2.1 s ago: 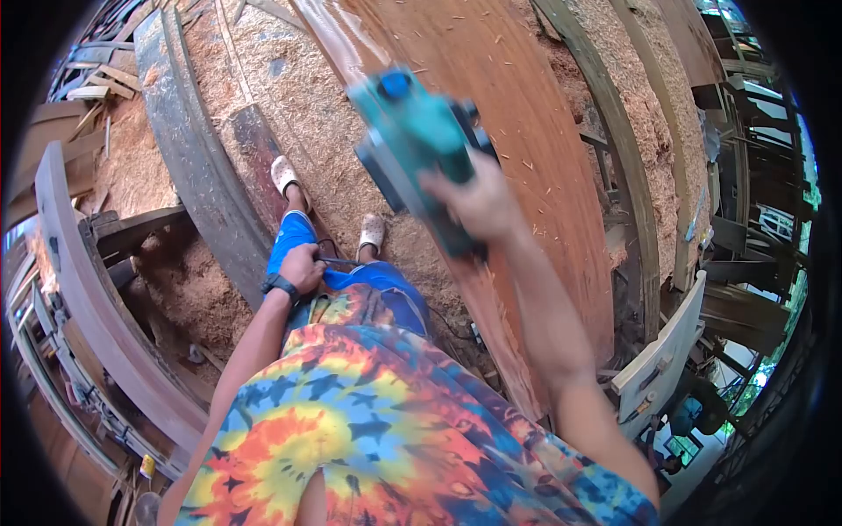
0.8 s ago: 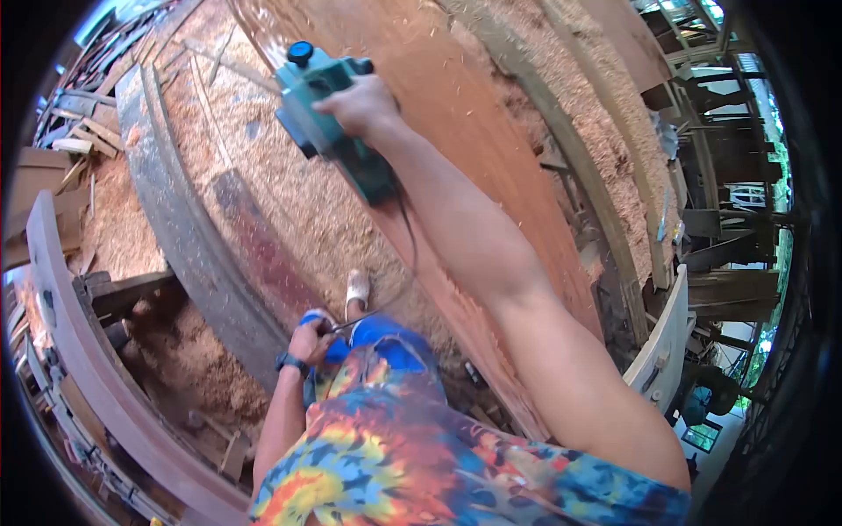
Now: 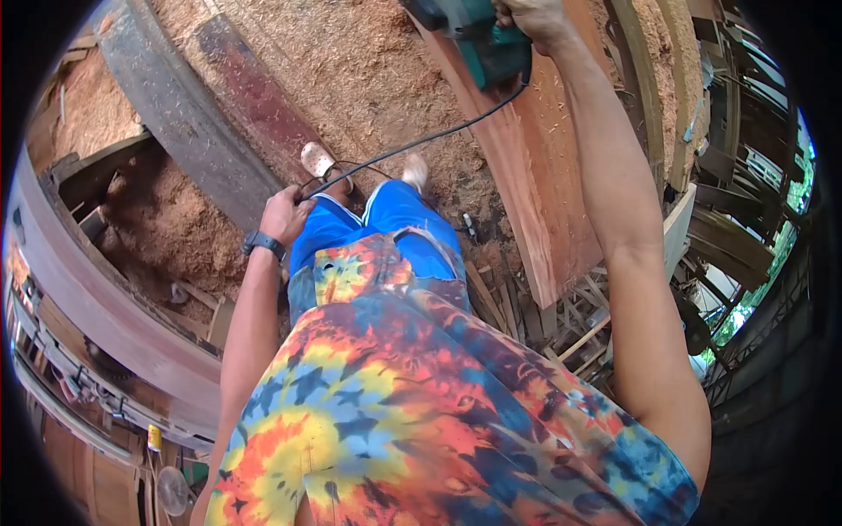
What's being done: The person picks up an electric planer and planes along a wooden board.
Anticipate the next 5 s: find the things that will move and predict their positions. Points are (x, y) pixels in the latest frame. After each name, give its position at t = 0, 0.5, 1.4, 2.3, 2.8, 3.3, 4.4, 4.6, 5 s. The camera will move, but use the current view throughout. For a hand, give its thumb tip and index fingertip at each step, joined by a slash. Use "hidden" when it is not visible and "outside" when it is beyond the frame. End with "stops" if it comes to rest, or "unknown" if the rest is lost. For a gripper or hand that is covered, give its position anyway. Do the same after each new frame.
teal electric planer: (471, 24) (496, 73) (553, 265) (558, 283) (560, 292) (559, 290) (562, 312) (563, 314) (563, 267)
black power cord: (414, 143) (425, 155) (481, 279) (487, 296) (490, 305) (496, 301) (515, 322) (521, 331) (509, 302)
left hand: (313, 201)/(302, 200) (336, 212)/(325, 212) (446, 278)/(441, 273) unknown
right hand: outside (499, 25)/(513, 38) (557, 295)/(563, 288) unknown

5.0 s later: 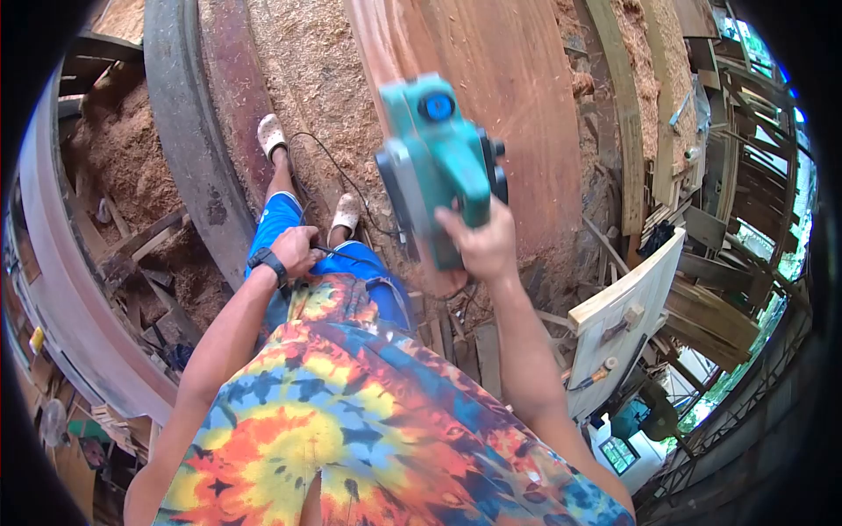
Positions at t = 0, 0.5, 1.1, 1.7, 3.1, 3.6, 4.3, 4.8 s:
teal electric planer: (439, 164) outside (429, 203) (347, 7) (418, 199) outside outside (452, 276)
black power cord: (382, 274) (357, 101) (348, 270) (370, 198) (358, 245) (369, 123) (317, 128) (365, 273)
left hand: (321, 255)/(313, 246) (294, 220)/(285, 219) (295, 242)/(291, 240) (282, 204)/(279, 202) (287, 228)/(282, 227) (271, 200)/(264, 201) (261, 195)/(252, 205) (302, 241)/(302, 237)
right hand: (441, 213)/(450, 198) outside (432, 260)/(444, 252) (365, 10)/(380, 18) (438, 251)/(447, 236) outside outside (454, 326)/(465, 315)

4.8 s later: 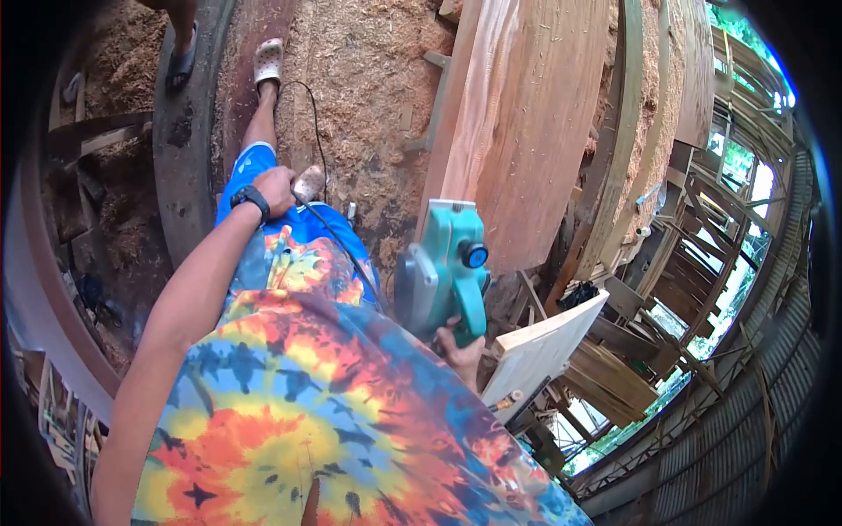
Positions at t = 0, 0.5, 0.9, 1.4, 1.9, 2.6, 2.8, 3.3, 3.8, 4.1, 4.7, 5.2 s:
teal electric planer: (447, 276) (484, 117) outside hidden outside outside outside hidden hidden outside hidden hidden
black power cord: (345, 250) (394, 251) (446, 127) outside (383, 1) (411, 36) outside outside outside outside outside outside
left hand: (289, 192)/(288, 188) (293, 174)/(294, 173) (313, 103)/(297, 107) outside (271, 32)/(262, 33) (302, 8)/(300, 7) outside outside outside outside outside outside
right hand: (439, 325)/(450, 317) (489, 162)/(500, 159) outside unknown

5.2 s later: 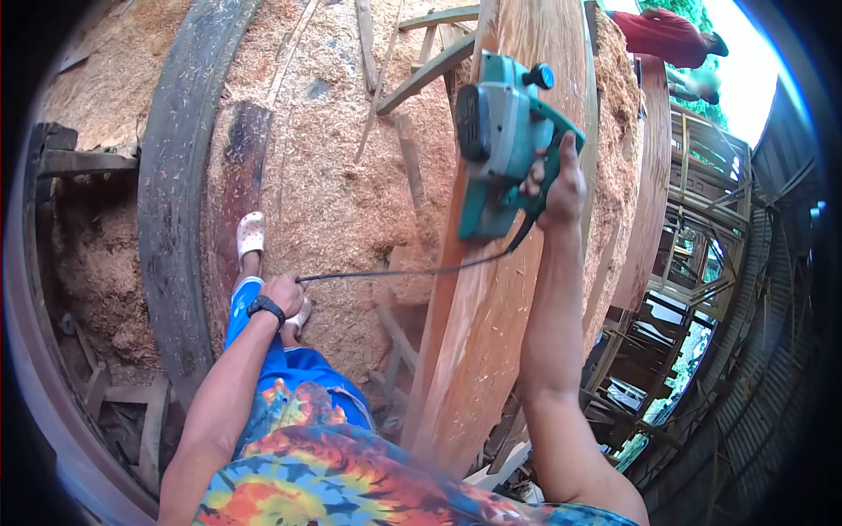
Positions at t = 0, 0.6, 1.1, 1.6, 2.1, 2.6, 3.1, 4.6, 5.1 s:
teal electric planer: (508, 142) (502, 186) (435, 432) (477, 323) (518, 168) (496, 285) (439, 434) (474, 388) (452, 454)
black power cord: (414, 271) (391, 283) (341, 418) (369, 396) (449, 308) (405, 401) (345, 430) (372, 420) (437, 507)
left hand: (304, 283)/(297, 284) (292, 308)/(283, 306) (304, 380)/(302, 371) (329, 325)/(317, 319) (374, 290)/(365, 279) (327, 413)/(329, 404) (323, 412)/(319, 403) (299, 402)/(300, 389) (468, 434)/(469, 414)
right hand: (573, 137)/(540, 153) (573, 183)/(530, 190) (461, 472)/(440, 455) (525, 359)/(487, 354) (587, 120)/(552, 127) (548, 284)/(517, 285) (467, 468)/(444, 451) (509, 394)/(482, 382) (447, 475)/(445, 456)

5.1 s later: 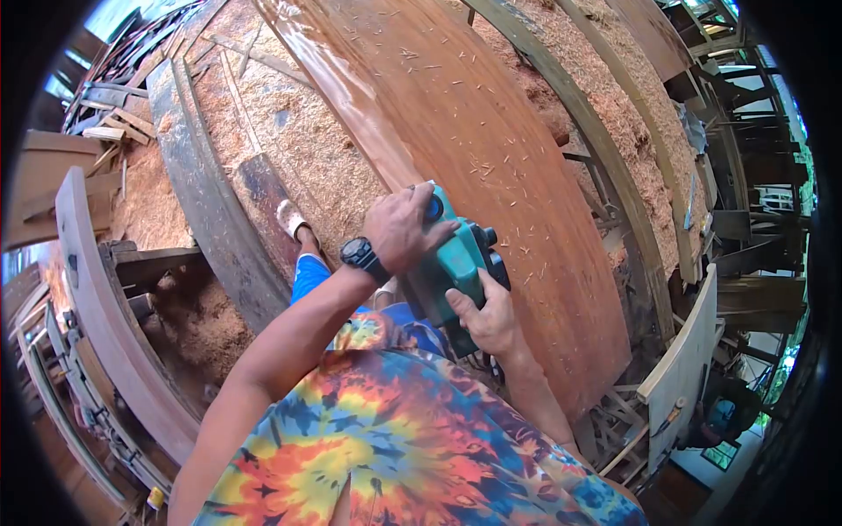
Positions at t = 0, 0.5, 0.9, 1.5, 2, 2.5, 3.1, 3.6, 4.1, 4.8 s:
teal electric planer: (450, 260) (456, 271) (451, 267) (344, 111) (284, 19) (323, 79) (427, 207) (303, 59) (298, 3) (468, 261)
black power cord: (484, 368) (484, 368) (484, 368) (423, 223) (276, 111) (293, 192) (288, 249) (248, 177) (230, 134) (315, 282)
left hand: (449, 218)/(429, 191) (454, 232)/(436, 217) (380, 234)/(368, 232) (422, 282)/(433, 260) (323, 213)/(321, 214) (287, 247)/(287, 249) (309, 244)/(309, 240) (278, 222)/(280, 219) (287, 223)/(286, 228) (343, 271)/(341, 266)
right hand: (450, 291)/(458, 275) (452, 306)/(466, 284) (464, 306)/(474, 291) (354, 111)/(366, 114) outside (322, 62)/(337, 65) (451, 236)/(459, 233) (302, 35)/(315, 37) outside (488, 300)/(498, 292)

